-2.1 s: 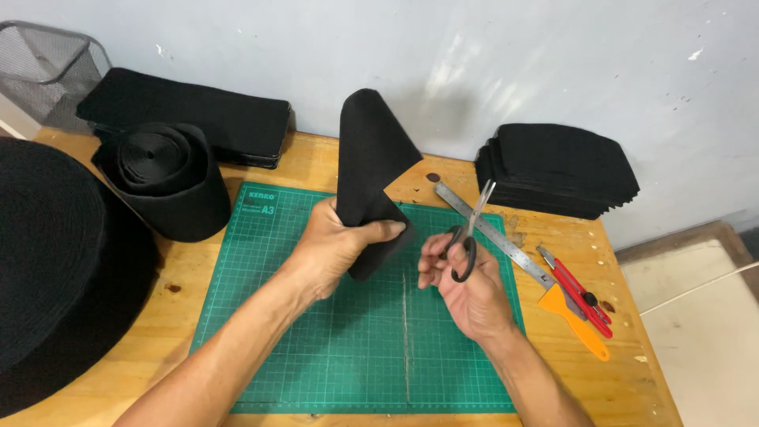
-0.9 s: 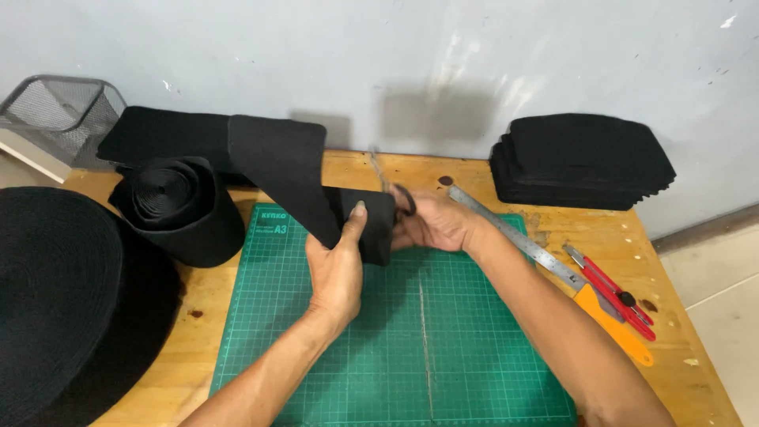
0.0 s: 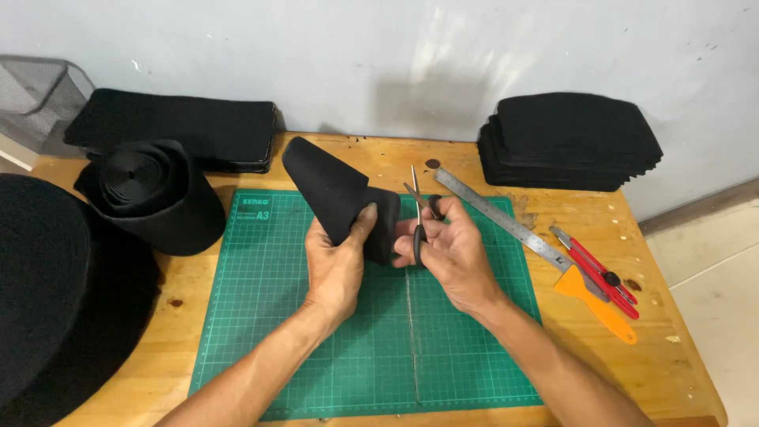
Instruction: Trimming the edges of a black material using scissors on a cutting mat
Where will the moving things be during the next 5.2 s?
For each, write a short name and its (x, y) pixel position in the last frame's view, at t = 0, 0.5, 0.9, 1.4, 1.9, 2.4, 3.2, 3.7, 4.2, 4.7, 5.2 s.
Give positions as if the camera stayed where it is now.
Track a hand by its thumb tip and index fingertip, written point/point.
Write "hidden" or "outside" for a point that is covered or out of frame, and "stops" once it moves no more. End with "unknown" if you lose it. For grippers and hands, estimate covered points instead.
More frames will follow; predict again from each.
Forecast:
black fabric strip: (340, 202) (342, 208) (374, 191) (384, 175) (393, 196) (376, 263) (382, 293) (370, 281) (362, 263) (361, 268) (352, 279)
black-handled scissors: (420, 211) (422, 215) (481, 197) (516, 171) (522, 173) (439, 212) (438, 216) (442, 215) (408, 248) stops
left hand: (376, 205)/(364, 207) (376, 205)/(371, 207) (322, 175)/(318, 178) (332, 164)/(320, 148) (349, 205)/(338, 185) (380, 252)/(386, 199) (405, 268)/(398, 269) (393, 242)/(394, 250) (375, 216)/(374, 227) (379, 217)/(376, 231) (380, 231)/(382, 239)
right hand: (397, 241)/(424, 214) (395, 241)/(427, 213) (452, 215)/(490, 189) (480, 191)/(513, 178) (489, 185)/(509, 183) (422, 243)/(437, 222) (412, 251)/(431, 224) (416, 242)/(429, 223) (399, 275)/(414, 278) (398, 269)/(411, 284) (400, 271)/(418, 278)

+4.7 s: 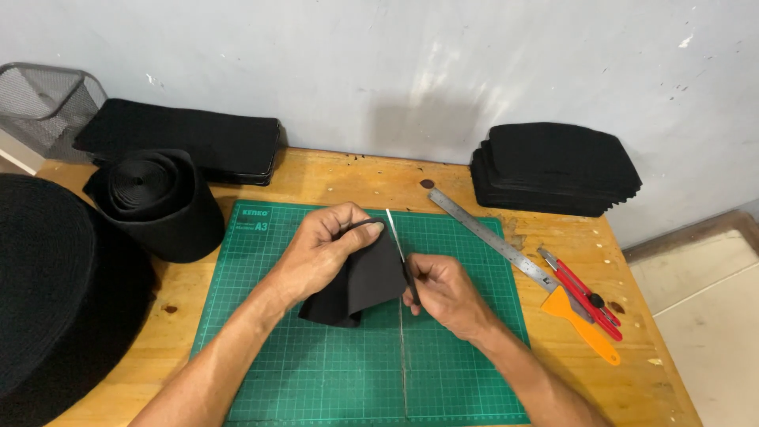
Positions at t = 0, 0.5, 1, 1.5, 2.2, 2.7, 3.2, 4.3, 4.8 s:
black fabric strip: (358, 278) (349, 288) (375, 303) (377, 278) (375, 270) (373, 268) (349, 221) (368, 189) (369, 188)
black-handled scissors: (403, 259) (406, 262) (422, 241) (429, 234) (429, 229) (429, 228) (410, 248) (488, 203) (488, 203)
left hand: (377, 230)/(374, 243) (378, 243)/(379, 251) (394, 262)/(387, 273) (381, 222)/(371, 221) (362, 215)/(341, 187) (361, 215)/(335, 184) (312, 184)/(279, 169) (313, 185)/(276, 174) (301, 184)/(279, 171)
right hand: (393, 281)/(406, 297) (395, 283)/(412, 291) (407, 272)/(424, 238) (408, 257)/(424, 239) (410, 256)/(429, 238) (411, 256)/(426, 238) (395, 278)/(411, 251) (461, 220)/(486, 208) (460, 219)/(484, 207)

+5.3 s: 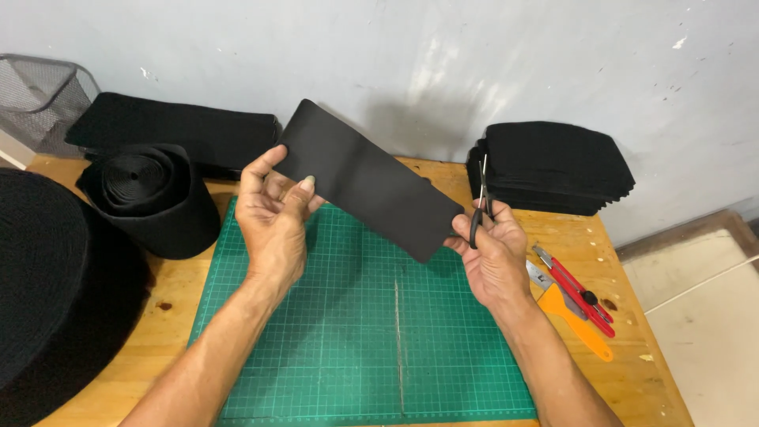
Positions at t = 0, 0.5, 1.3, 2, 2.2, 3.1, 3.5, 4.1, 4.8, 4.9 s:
black fabric strip: (365, 181) (363, 185) (368, 182) (358, 269) (358, 285) (358, 286) (349, 304) (353, 313) (344, 296) (343, 296)
black-handled scissors: (483, 200) (478, 204) (485, 203) (459, 217) (473, 210) (457, 216) (440, 223) (438, 224) (406, 255) (404, 260)
left hand: (306, 181)/(280, 153) (318, 192)/(292, 156) (329, 196)/(311, 165) (396, 259)/(382, 259) (383, 236)/(366, 250) (381, 233)/(363, 248) (399, 259)/(394, 250) (396, 248)/(392, 244) (377, 226)/(364, 210) (376, 226)/(363, 210)
right hand: (456, 220)/(476, 206) (453, 222)/(471, 207) (458, 221)/(479, 205) (438, 236)/(447, 215) (449, 227)/(457, 210) (433, 237)/(459, 215) (419, 247)/(438, 226) (415, 251)/(435, 229) (392, 272)/(404, 284) (389, 279)/(405, 289)

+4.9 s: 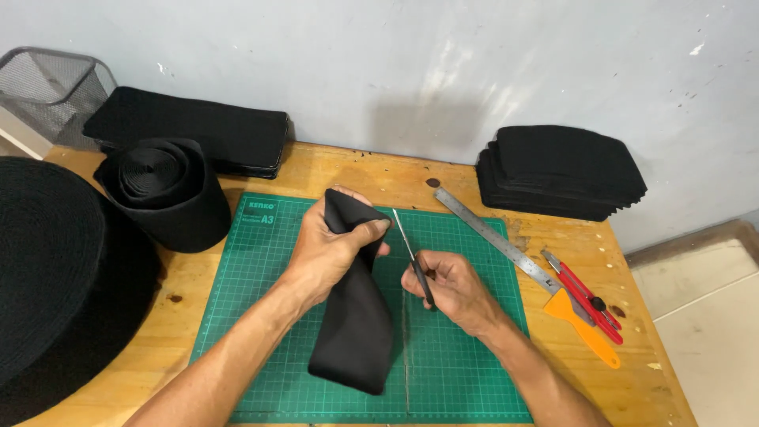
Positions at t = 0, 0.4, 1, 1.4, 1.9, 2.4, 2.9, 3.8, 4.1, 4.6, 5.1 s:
black fabric strip: (353, 294) (342, 296) (330, 297) (328, 298) (328, 300) (326, 301) (326, 301) (318, 303) (318, 303) (319, 305) (322, 308)
left hand: (388, 225)/(375, 209) (384, 233)/(370, 204) (380, 238)/(366, 206) (381, 238)/(368, 204) (382, 243)/(373, 211) (384, 247)/(374, 212) (385, 247)/(376, 216) (381, 239)/(374, 244) (384, 237)/(378, 242) (386, 242)/(378, 246) (385, 245)/(374, 249)
right hand: (399, 278)/(414, 289) (401, 279)/(422, 292) (404, 288)/(429, 298) (401, 287)/(425, 297) stops

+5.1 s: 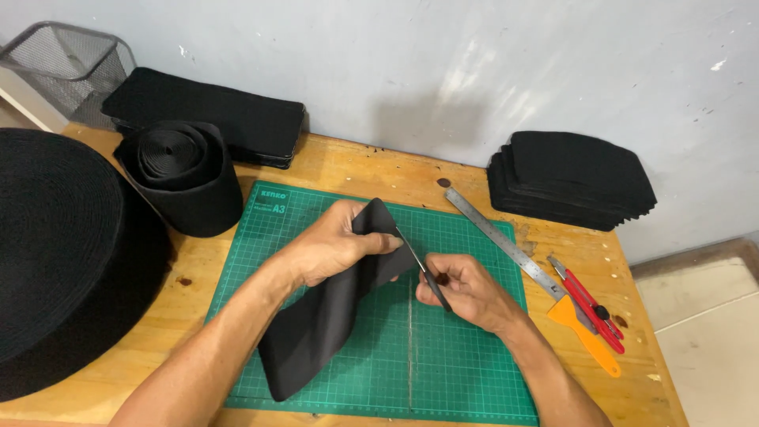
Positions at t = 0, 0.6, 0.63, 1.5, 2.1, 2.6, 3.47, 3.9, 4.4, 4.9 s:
black fabric strip: (334, 299) (344, 298) (344, 298) (338, 307) (337, 310) (340, 315) (365, 282) (386, 296) (414, 208) (429, 212)
black-handled scissors: (425, 268) (429, 264) (429, 264) (427, 273) (426, 274) (430, 280) (463, 257) (481, 261) stops
left hand: (399, 241)/(389, 243) (390, 230)/(387, 240) (391, 232)/(388, 240) (393, 249)/(399, 254) (393, 256)/(398, 257) (398, 258)/(402, 259) (391, 211)/(397, 211) (421, 290)/(417, 269) (357, 176)/(328, 166) (348, 165)/(349, 163)
right hand: (408, 288)/(431, 297) (411, 280)/(430, 294) (410, 281)/(429, 294) (409, 292)/(433, 298) (412, 296)/(427, 295) (414, 288)/(427, 296) (463, 280)/(466, 275) (462, 234)/(455, 231) (502, 227)/(490, 237) (474, 252)/(498, 194)

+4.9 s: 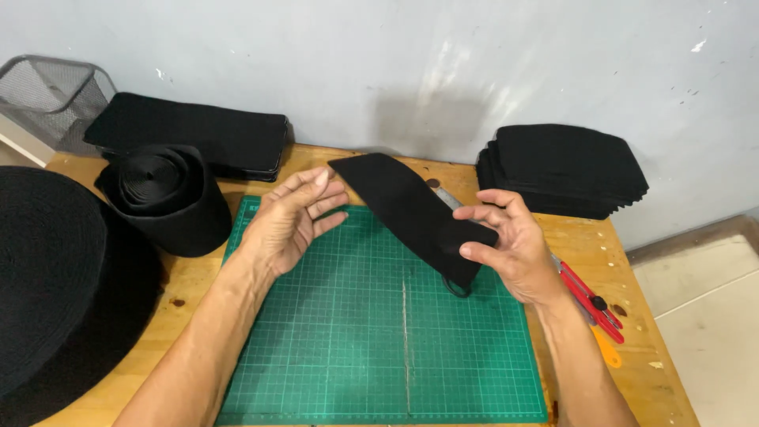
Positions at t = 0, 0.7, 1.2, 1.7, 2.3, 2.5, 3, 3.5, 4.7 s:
black fabric strip: (413, 217) (403, 220) (416, 216) (411, 220) (412, 224) (412, 222) (413, 223) (411, 225) (434, 275)
left hand: (327, 177)/(330, 173) (341, 188)/(313, 174) (354, 199)/(348, 184) (344, 206)/(329, 180) (350, 227)/(345, 196) (339, 231)/(342, 200) (347, 230)/(354, 206) (356, 230)/(354, 199) (400, 277)/(406, 245)
right hand: (460, 254)/(481, 194) (450, 265)/(458, 207) (480, 221)/(489, 210) (484, 224)/(492, 215) (473, 225)/(480, 216) (473, 224)/(482, 214) (472, 225)/(482, 214) (467, 226)/(479, 210) (413, 268)/(417, 249)

